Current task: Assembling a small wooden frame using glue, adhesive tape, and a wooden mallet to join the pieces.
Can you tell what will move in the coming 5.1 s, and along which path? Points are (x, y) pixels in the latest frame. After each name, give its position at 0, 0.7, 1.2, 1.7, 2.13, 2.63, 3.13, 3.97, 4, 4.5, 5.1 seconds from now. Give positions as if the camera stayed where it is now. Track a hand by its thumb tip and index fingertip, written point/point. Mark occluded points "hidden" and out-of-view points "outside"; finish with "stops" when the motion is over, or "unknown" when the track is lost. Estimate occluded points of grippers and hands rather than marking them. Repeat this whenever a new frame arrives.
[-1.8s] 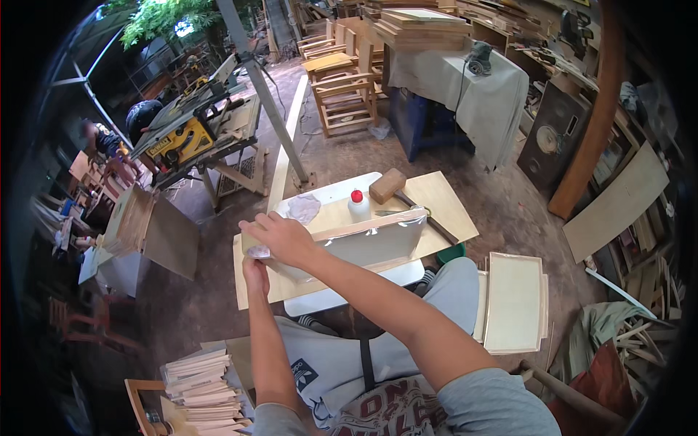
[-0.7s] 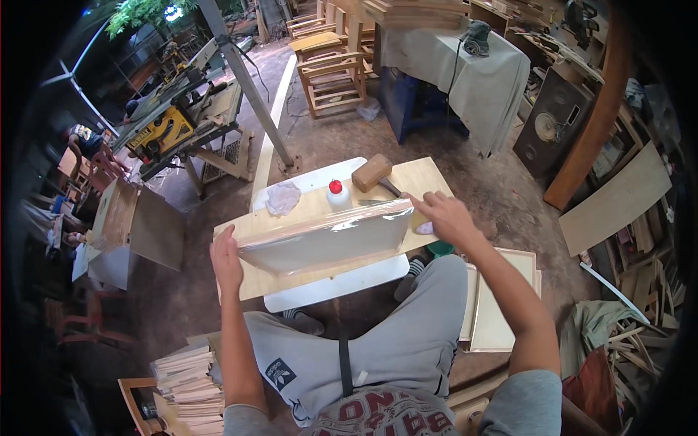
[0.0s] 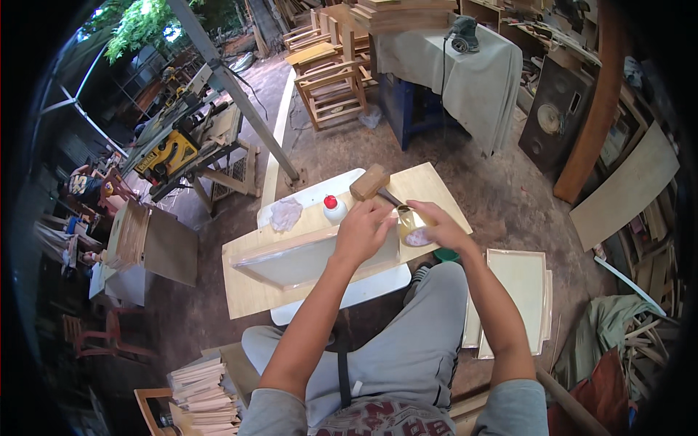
wooden framed panel: (311, 262) (269, 272) (271, 269) (271, 269) (271, 269) (271, 269) (271, 269) (280, 255) (278, 258) (275, 279) (261, 283)
roll of clear tape: (413, 230) (363, 226) (368, 227) (372, 218) (372, 216) (368, 203) (370, 205) (374, 229) stops
green-handled scissors: (379, 217) (389, 219) (392, 295) (361, 264) (361, 255) (370, 258) (408, 219) (389, 211) (387, 222) stops
left hand: (390, 219)/(389, 209) (332, 230)/(331, 219) (365, 216)/(364, 212) (363, 204)/(362, 205) (363, 202)/(361, 205) (360, 198)/(359, 201) (361, 198)/(360, 200) (295, 220)/(298, 216) (287, 223)/(290, 218) (260, 278)/(253, 266) (264, 268)/(260, 257)
right hand: (422, 230)/(413, 195) (406, 222)/(407, 220) (403, 309)/(387, 314) (366, 281)/(356, 291) (362, 274)/(358, 283) (368, 281)/(370, 289) (383, 244)/(393, 239) (394, 214)/(397, 207) (384, 203)/(385, 195) (349, 221)/(336, 220) (334, 220)/(323, 225)

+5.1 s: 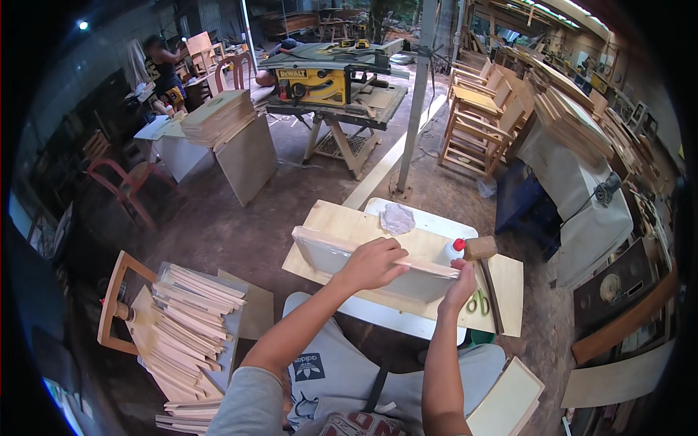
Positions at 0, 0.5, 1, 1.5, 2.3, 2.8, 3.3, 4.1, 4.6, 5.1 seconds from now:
wooden framed panel: (373, 270) (360, 259) (332, 251) (334, 249) (367, 223) (370, 221) (364, 224) stops
crumpled pale rag: (396, 219) (396, 219) (396, 219) (394, 217) (401, 270) (402, 251) (398, 274) (403, 255) (394, 287) (404, 252)
left hand: (401, 264)/(402, 252) (268, 208)/(297, 207) (330, 193)/(333, 163) (335, 213)/(324, 171) (381, 181)/(373, 148) (398, 184)/(383, 155) (387, 183)/(377, 154) (384, 183)/(377, 161) stops
right hand: (469, 266)/(455, 262) (455, 250)/(444, 248) (403, 235)/(394, 244) (393, 230)/(398, 226) (404, 259)/(402, 259) (382, 242)/(380, 238) (374, 269)/(373, 267) (380, 245)/(378, 243) (369, 284)/(368, 282) (381, 242)/(379, 242)

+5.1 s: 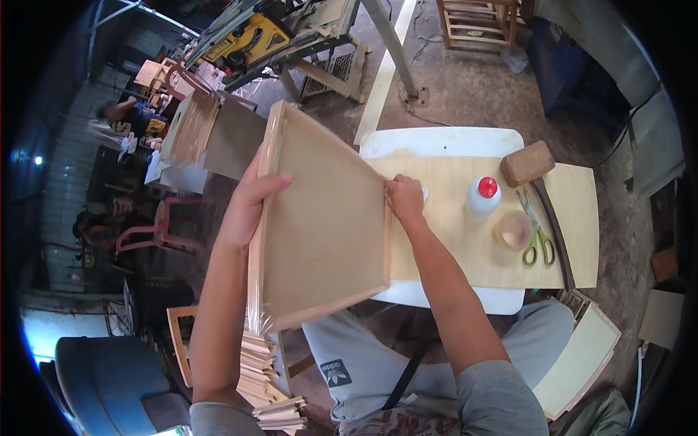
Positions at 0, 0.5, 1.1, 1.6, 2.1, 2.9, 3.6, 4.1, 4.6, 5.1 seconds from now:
wooden framed panel: (322, 220) (314, 226) (354, 219) (365, 211) (366, 223) (322, 222) (313, 217) (324, 211) (329, 215) (344, 255)
crumpled pale rag: (422, 195) (425, 263) (424, 264) (391, 296) (408, 293) (428, 277) (429, 282) (434, 275) (467, 257) (485, 274)
left hand: (286, 177)/(285, 135) (273, 175)/(283, 160) (336, 304)/(328, 288) (361, 309)/(359, 301) (364, 173)/(343, 146) (317, 288)/(302, 276) (205, 265)/(224, 245) (204, 258)/(221, 241) (199, 223)/(209, 218) (289, 236)/(281, 212)
right hand: (387, 192)/(385, 192) (391, 272)/(388, 267) (424, 259)/(424, 252) (393, 289)/(391, 284) (409, 286)/(408, 282) (428, 275)/(429, 268) (429, 275)/(430, 269) (437, 273)/(438, 266) (473, 257)/(475, 250) (540, 238)/(542, 228)

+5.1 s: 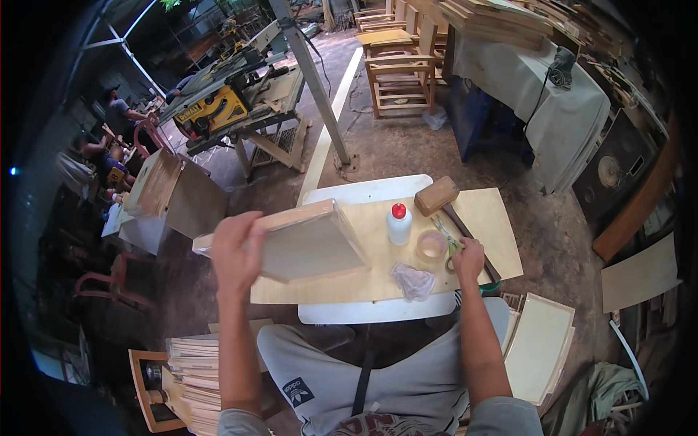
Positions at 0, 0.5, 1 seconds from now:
wooden framed panel: (297, 245) (270, 256) (268, 252)
wooden mallet: (446, 207) (445, 207) (457, 179)
left hand: (262, 231)/(257, 217) (347, 224)/(312, 208) (346, 216)/(311, 200)
right hand: (458, 248)/(458, 241) (468, 250)/(476, 237) (456, 255)/(463, 244)

